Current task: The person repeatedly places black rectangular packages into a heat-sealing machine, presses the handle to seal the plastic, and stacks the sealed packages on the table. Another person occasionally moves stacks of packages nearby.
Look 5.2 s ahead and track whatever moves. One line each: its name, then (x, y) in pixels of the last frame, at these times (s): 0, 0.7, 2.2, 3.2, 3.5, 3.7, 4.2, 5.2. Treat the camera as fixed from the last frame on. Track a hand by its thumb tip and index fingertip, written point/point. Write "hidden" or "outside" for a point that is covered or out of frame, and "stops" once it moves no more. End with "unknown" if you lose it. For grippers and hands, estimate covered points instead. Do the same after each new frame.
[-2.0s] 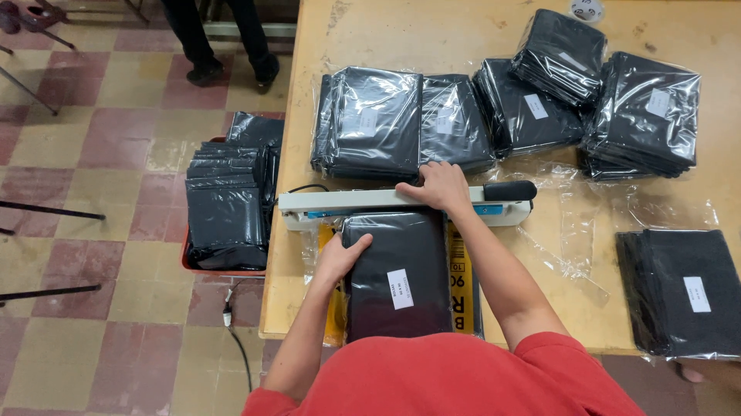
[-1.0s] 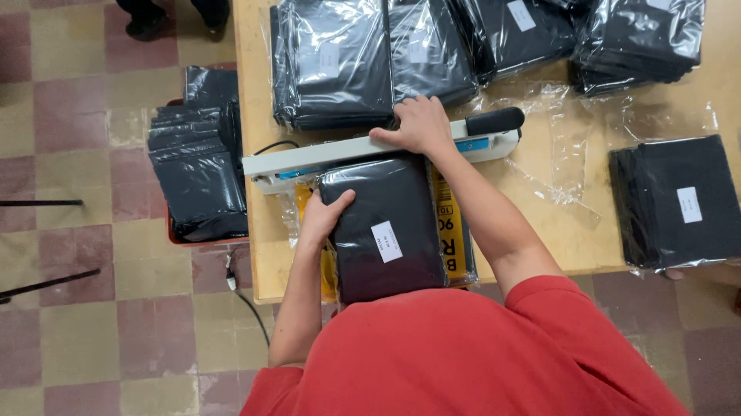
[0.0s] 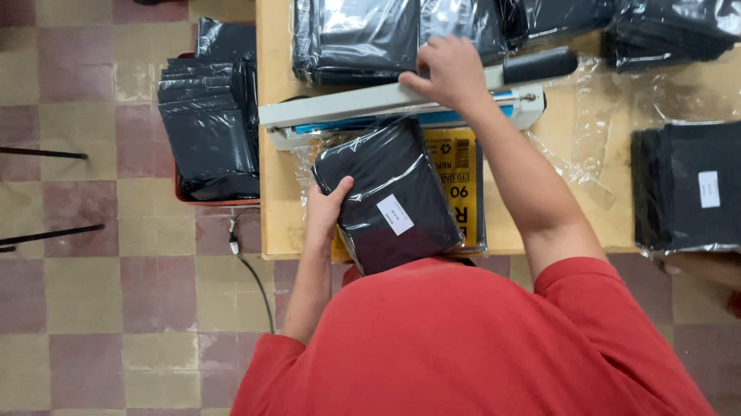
black package in clear wrap with white label: (388, 199) (501, 211) outside stops
black package in clear wrap with white label: (695, 188) (695, 188) (695, 188) (695, 188) (696, 184) (683, 184) (672, 237) (450, 200)
left hand: (352, 178)/(337, 170) (542, 232)/(533, 179) (435, 251)/(434, 242) (606, 211)/(611, 187) (617, 211)/(623, 184) (697, 207)/(663, 180) (716, 211)/(679, 198) (463, 197)/(415, 138)
right hand: (399, 78)/(426, 75) (489, 245)/(482, 231) (507, 32)/outside (616, 167)/(620, 163) (735, 168)/outside (740, 169)/outside (706, 251)/(717, 246) (488, 200)/(498, 171)

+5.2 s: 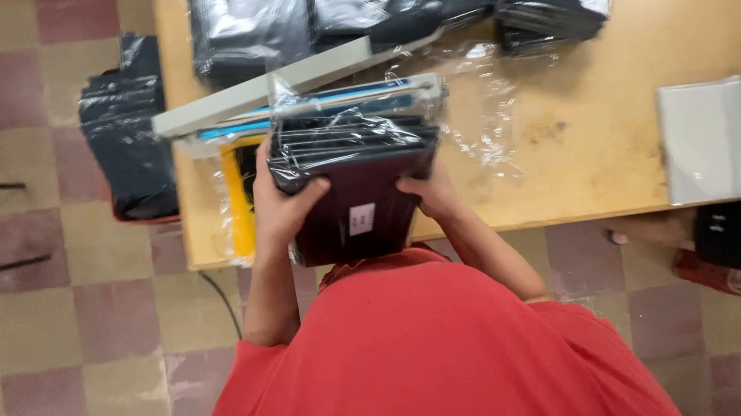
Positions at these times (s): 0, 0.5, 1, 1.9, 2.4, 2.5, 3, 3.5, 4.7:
black package in clear wrap with white label: (353, 191) (308, 206) (307, 205) (309, 200) (305, 189) (304, 189) (303, 186) (305, 183) (293, 182)
left hand: (332, 184)/(280, 131) (242, 141)/(243, 143) (220, 132)/(224, 132) (221, 130)/(225, 131) (218, 119)/(221, 121) (218, 121)/(217, 123) (223, 132)/(223, 125) (225, 125)/(222, 125) (209, 130)/(219, 143)
right hand: (390, 187)/(399, 158) (332, 121)/(336, 116) (336, 108)/(339, 110) (344, 96)/(343, 99) (341, 85)/(342, 85) (342, 83)/(342, 85) (340, 82)/(339, 86) (339, 83)/(341, 86) (287, 67)/(318, 79)

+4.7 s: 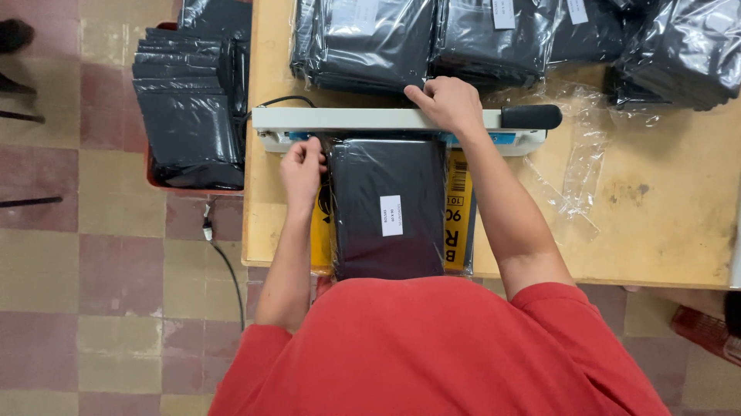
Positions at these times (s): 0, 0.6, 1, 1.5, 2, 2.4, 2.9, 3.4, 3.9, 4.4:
black package in clear wrap with white label: (388, 208) (386, 196) (384, 197) (384, 200) (391, 212) (398, 228) (407, 240) (607, 262) outside outside
white heat sealer with black-grip handle: (403, 125) (405, 127) (407, 124) (409, 122) (406, 119) (406, 126) (416, 121) (422, 122) stops
left hand: (316, 139)/(321, 153) (361, 165)/(345, 169) (373, 165)/(348, 169) (376, 165)/(347, 165) (373, 168)/(348, 168) (363, 181)/(349, 174) (361, 219)/(332, 204) (527, 277)/(513, 224) outside (556, 238)/(547, 220)
right hand: (410, 87)/(439, 107) (400, 97)/(434, 110) (401, 100)/(433, 109) (398, 100)/(433, 109) (398, 101)/(431, 108) (398, 99)/(436, 114) (405, 120)/(429, 104) (549, 260)/(541, 212) (629, 238)/(602, 220) outside

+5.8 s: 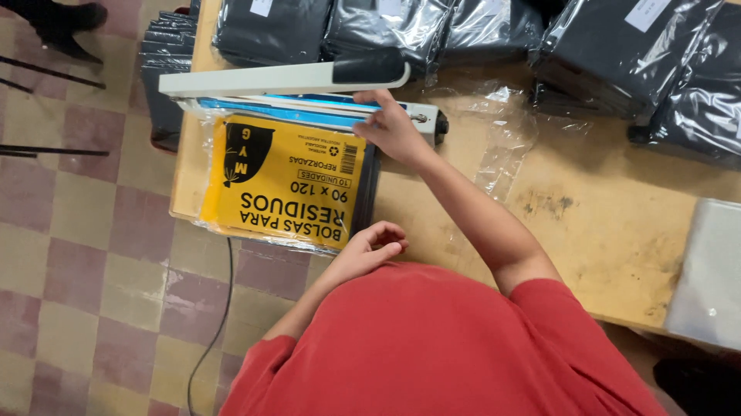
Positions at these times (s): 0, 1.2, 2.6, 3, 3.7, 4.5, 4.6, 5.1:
clear plastic offcut strips: (498, 150) (478, 181) (486, 182) (509, 167) stops
left hand: (400, 247)/(407, 236) (339, 255)/(351, 244) (504, 184)/(506, 170) (489, 188)/(493, 157) (430, 195)/(422, 196) (438, 189)/(429, 192) (439, 189)/(429, 192) (442, 191)/(435, 191)
right hand: (361, 129)/(362, 83) (518, 233)/(521, 229) (474, 220)/(494, 209) (538, 250)/(560, 233) (566, 262)/(589, 259) (577, 259)/(594, 258) (578, 260)/(593, 258) (569, 251)/(585, 247)

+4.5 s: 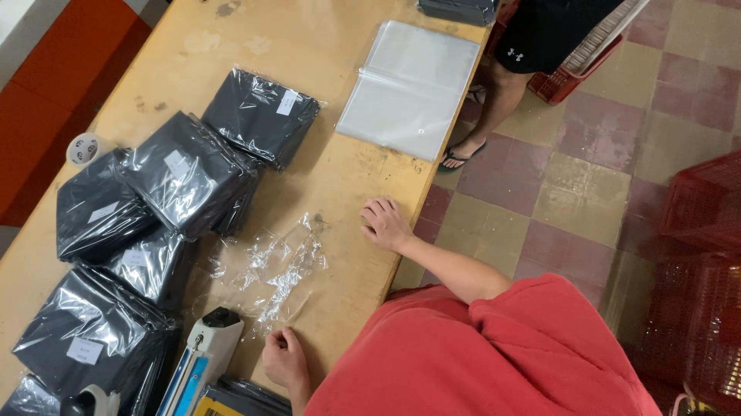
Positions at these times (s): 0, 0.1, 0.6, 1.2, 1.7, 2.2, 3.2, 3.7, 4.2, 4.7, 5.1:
left hand: (284, 329)/(286, 338) (283, 328)/(286, 338) (280, 330)/(280, 336) (267, 336)/(241, 339) outside outside (225, 288)/(158, 287) (267, 267)/(230, 246) (327, 283)/(287, 257) (311, 321)/(303, 317) (312, 319)/(309, 317)

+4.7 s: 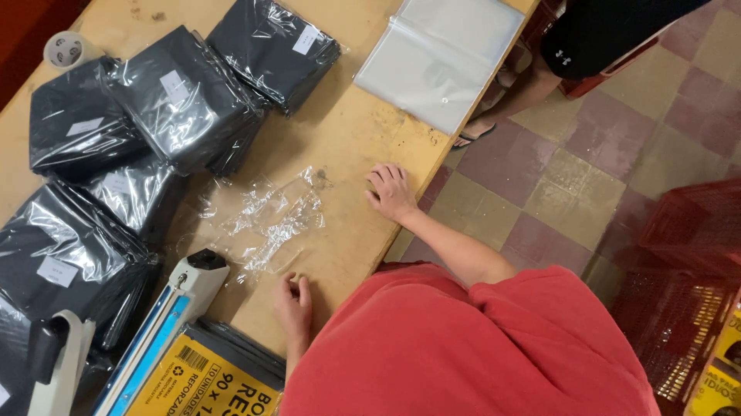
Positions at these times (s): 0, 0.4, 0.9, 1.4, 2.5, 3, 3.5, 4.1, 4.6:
black package in clear wrap with white label: hidden hidden hidden hidden (293, 229) (310, 219) (326, 244) outside outside
left hand: (303, 280)/(295, 275) (305, 278)/(302, 276) (304, 278)/(303, 278) (303, 279)/(301, 279) (300, 230)/(289, 234) (308, 218)/(299, 222) (306, 293)/(263, 262) outside outside
right hand: (367, 194)/(369, 181) (367, 193)/(369, 180) (367, 193)/(368, 180) (367, 192)/(367, 180) (342, 217)/(344, 201) (345, 194)/(351, 177) (359, 247)/(368, 213) outside/(184, 404) (123, 414)/(129, 404)

